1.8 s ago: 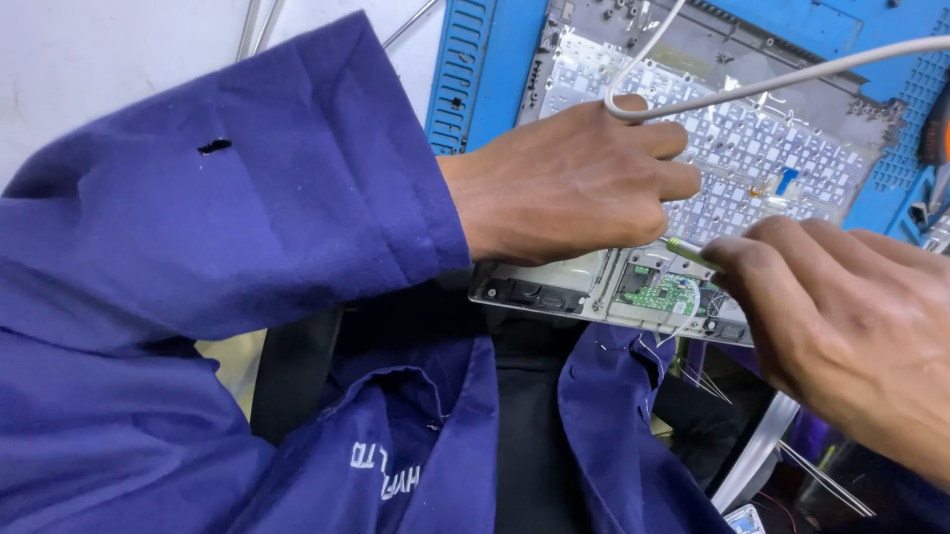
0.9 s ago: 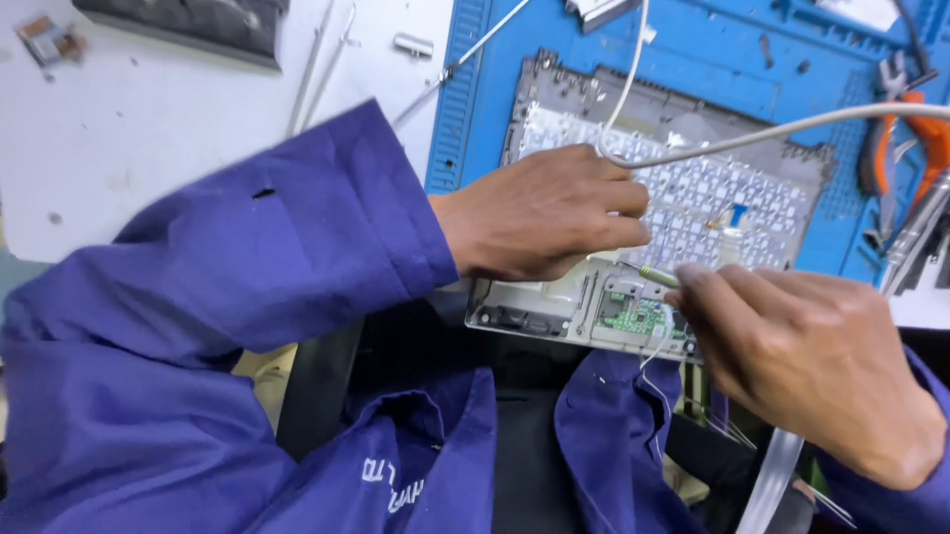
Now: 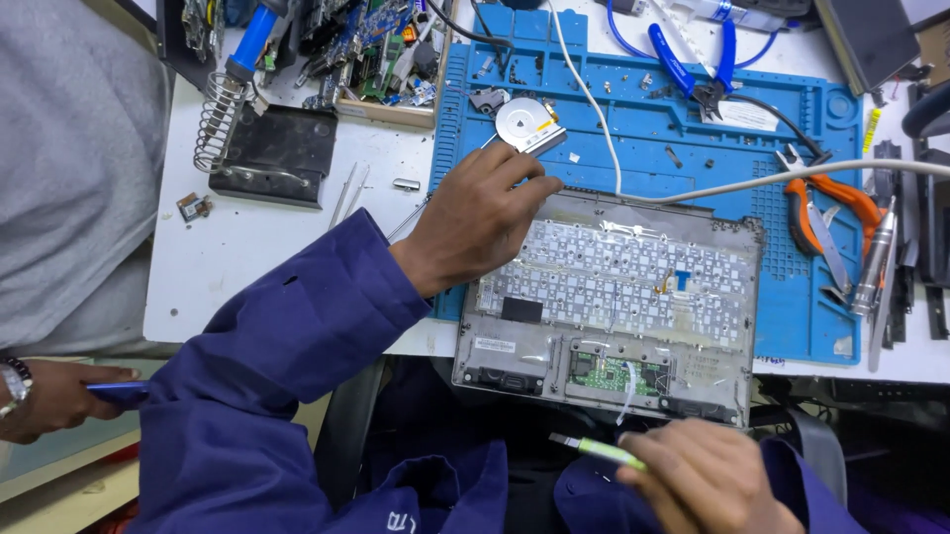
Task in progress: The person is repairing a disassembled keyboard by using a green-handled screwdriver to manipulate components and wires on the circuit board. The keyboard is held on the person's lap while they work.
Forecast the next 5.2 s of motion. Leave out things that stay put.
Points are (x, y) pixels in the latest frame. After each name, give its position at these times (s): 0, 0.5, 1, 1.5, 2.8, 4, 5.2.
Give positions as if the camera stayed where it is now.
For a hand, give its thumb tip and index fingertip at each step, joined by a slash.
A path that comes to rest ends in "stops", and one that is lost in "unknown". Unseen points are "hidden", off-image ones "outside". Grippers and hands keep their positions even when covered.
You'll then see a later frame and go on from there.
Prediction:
green-handled screwdriver: (609, 452) hidden hidden hidden (812, 157) (607, 57) (741, 74)
left hand: (531, 195)/(553, 186) (543, 177)/(556, 172) (534, 182)/(549, 180) (534, 198)/(550, 199) (510, 196)/(530, 186) (543, 242)/(559, 191) (529, 264)/(542, 193)
right hand: (616, 473)/(625, 448) (597, 456)/(591, 443) (617, 427)/(602, 403) (611, 371)/(583, 343) (761, 152)/(774, 121) (602, 33)/(603, 50) (778, 45)/(750, 53)

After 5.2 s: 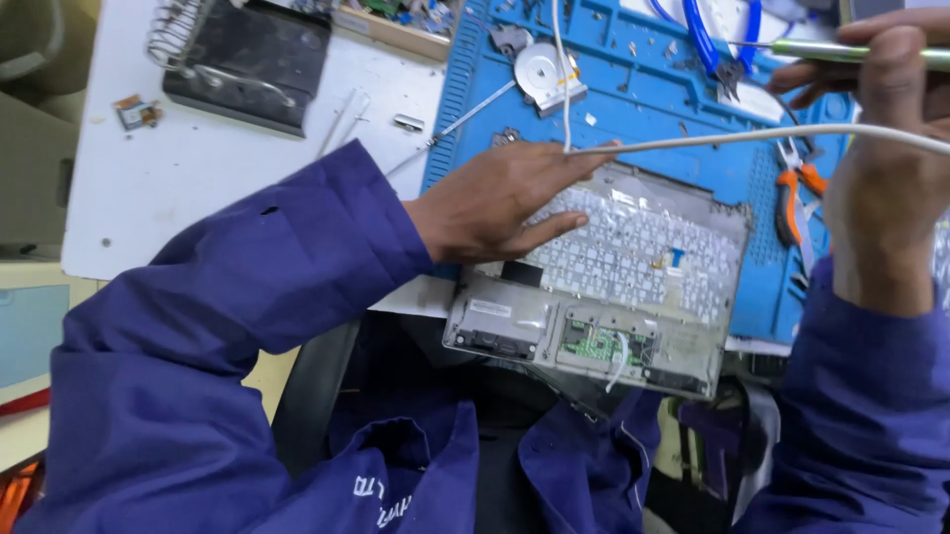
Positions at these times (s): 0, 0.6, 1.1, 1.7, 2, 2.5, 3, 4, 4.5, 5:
green-handled screwdriver: (846, 53) (821, 354) (781, 344) (745, 350) (734, 353) (732, 356) (734, 355) (708, 355) (818, 380) (846, 335)
left hand: (582, 222)/(615, 149) (662, 354)/(690, 307) (656, 322)/(663, 284) (658, 326)/(658, 304) (656, 322)/(658, 309) (663, 320)/(663, 309) (661, 322)/(665, 309) (670, 324)/(680, 307) (649, 330)/(667, 290) (673, 306)/(696, 293)
right hand: (905, 27)/(852, 33) (844, 345)/(806, 332) (806, 341)/(772, 332) (764, 360)/(731, 332) (755, 364)/(724, 334) (750, 365)/(720, 337) (741, 365)/(720, 339) (732, 382)/(715, 345) (793, 378)/(800, 355) (830, 329)/(833, 321)

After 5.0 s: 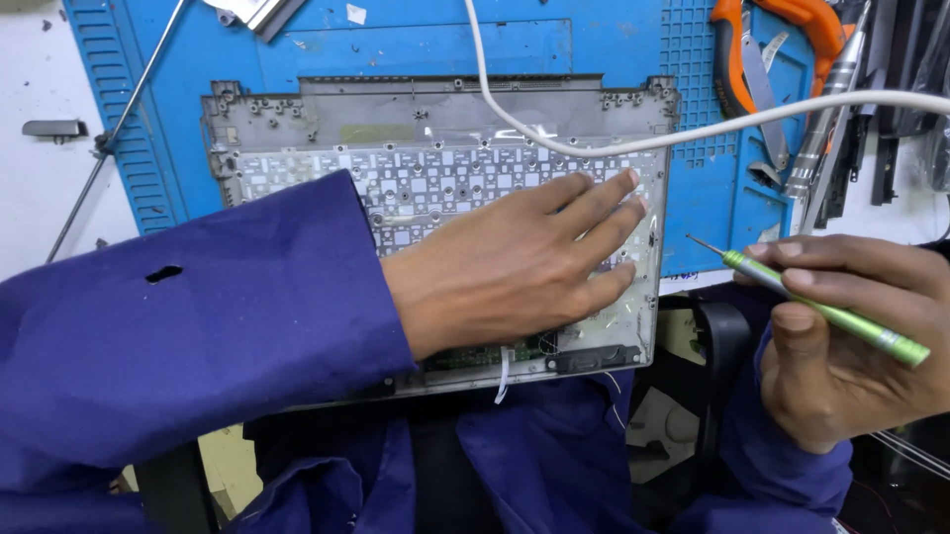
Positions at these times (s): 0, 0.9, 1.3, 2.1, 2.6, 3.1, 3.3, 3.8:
green-handled screwdriver: (816, 304) (752, 271) (745, 271) (706, 266) (710, 271) (710, 266) (709, 270) (722, 265)
left hand: (595, 281)/(623, 257) (593, 272)/(618, 248) (589, 269)/(611, 252) (586, 275)/(611, 261) (588, 275)/(601, 271) (588, 283)/(614, 269) (586, 280)/(614, 270) (590, 282)/(627, 264)
right hand: (793, 301)/(802, 278) (725, 266)/(727, 239) (727, 261)/(743, 240) (691, 288)/(755, 246) (733, 279)/(783, 245) (701, 265)/(763, 246) (730, 281)/(784, 264) (698, 264)/(764, 265)

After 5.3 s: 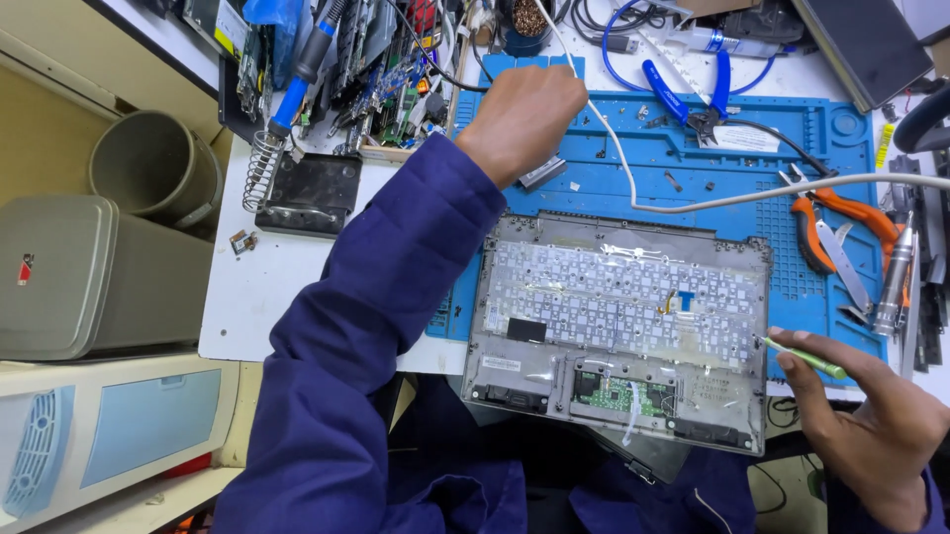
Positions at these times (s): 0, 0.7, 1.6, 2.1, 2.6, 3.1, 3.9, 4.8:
green-handled screwdriver: (803, 357) (824, 360) (823, 367) (836, 366) (875, 372) (859, 404) (830, 391) (824, 380)
left hand: (523, 102)/(546, 125) (536, 104)/(552, 121) (545, 104)/(551, 117) (542, 104)/(546, 114) (643, 189)/(625, 197) (750, 290)/(741, 307) (745, 293)/(744, 308) (756, 292)/(747, 306)
right hand: (784, 361)/(801, 336) (802, 360)/(809, 332) (801, 361)/(819, 351) (811, 357)/(833, 348) (860, 378)/(881, 366) (855, 419)/(867, 383) (821, 402)/(833, 375) (810, 379)/(830, 368)

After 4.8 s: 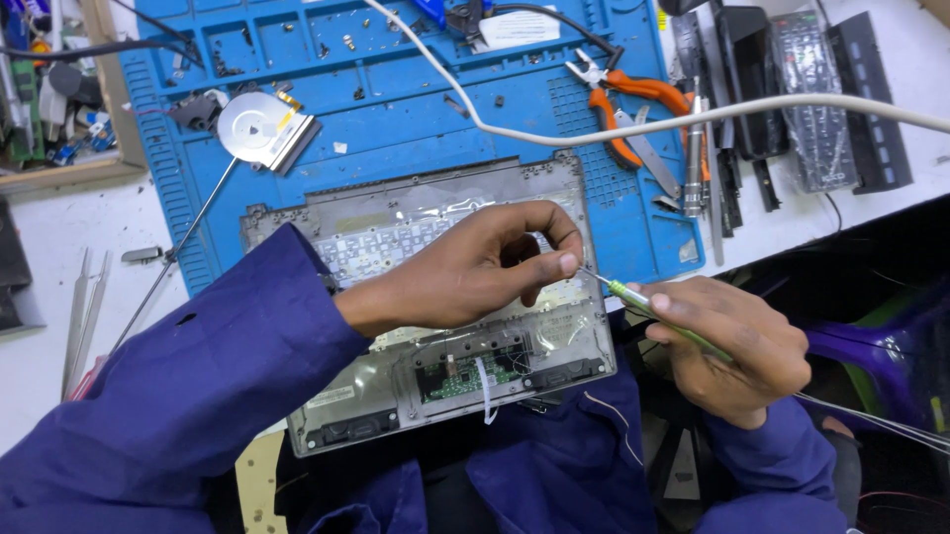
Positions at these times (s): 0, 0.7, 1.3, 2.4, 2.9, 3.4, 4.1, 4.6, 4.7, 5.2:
green-handled screwdriver: (661, 314) (694, 320) (739, 270) (660, 250) (649, 251) (626, 256) (627, 259) (644, 271) (641, 270) (610, 269)
left hand: (577, 258)/(576, 269) (595, 256)/(592, 261) (542, 265)/(579, 235) (548, 308)/(578, 258) (548, 303)/(568, 253) (546, 311)/(569, 263) (573, 328)/(586, 279) (576, 333)/(589, 283) (575, 336)/(589, 285) (561, 328)/(578, 275)
right hand: (650, 315)/(663, 303) (678, 335)/(687, 305) (715, 266)/(727, 254) (642, 250)/(660, 240) (630, 252)/(644, 243) (602, 255)/(637, 231) (634, 261)/(632, 229) (640, 287)/(642, 226) (635, 275)/(651, 229) (622, 278)/(625, 250)

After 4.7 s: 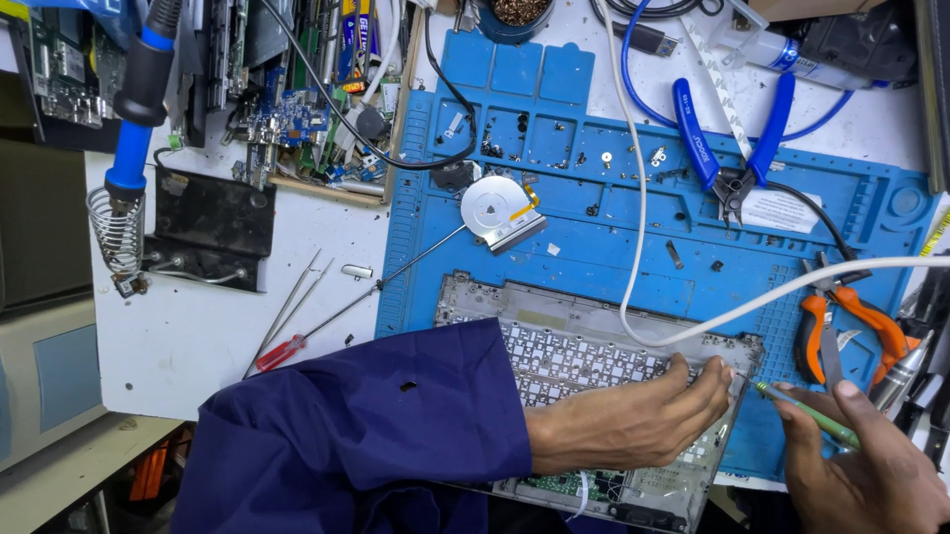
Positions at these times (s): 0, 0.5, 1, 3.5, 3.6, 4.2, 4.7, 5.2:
green-handled screwdriver: (807, 412) (785, 405) (788, 412) (946, 515) outside (610, 115) (588, 120) (901, 251)
left hand: (691, 434)/(735, 394) (683, 422)/(732, 381) (689, 438)/(734, 402) (517, 87)/(545, 106) (509, 76)/(545, 100) (543, 63)/(570, 85) (552, 59)/(580, 81) (526, 70)/(562, 126)
right hand: (794, 411)/(847, 380) (794, 421)/(819, 399) (786, 399)/(804, 405) outside/(916, 481) outside/(944, 446) (638, 100)/(630, 114) (627, 109)/(603, 121) outside

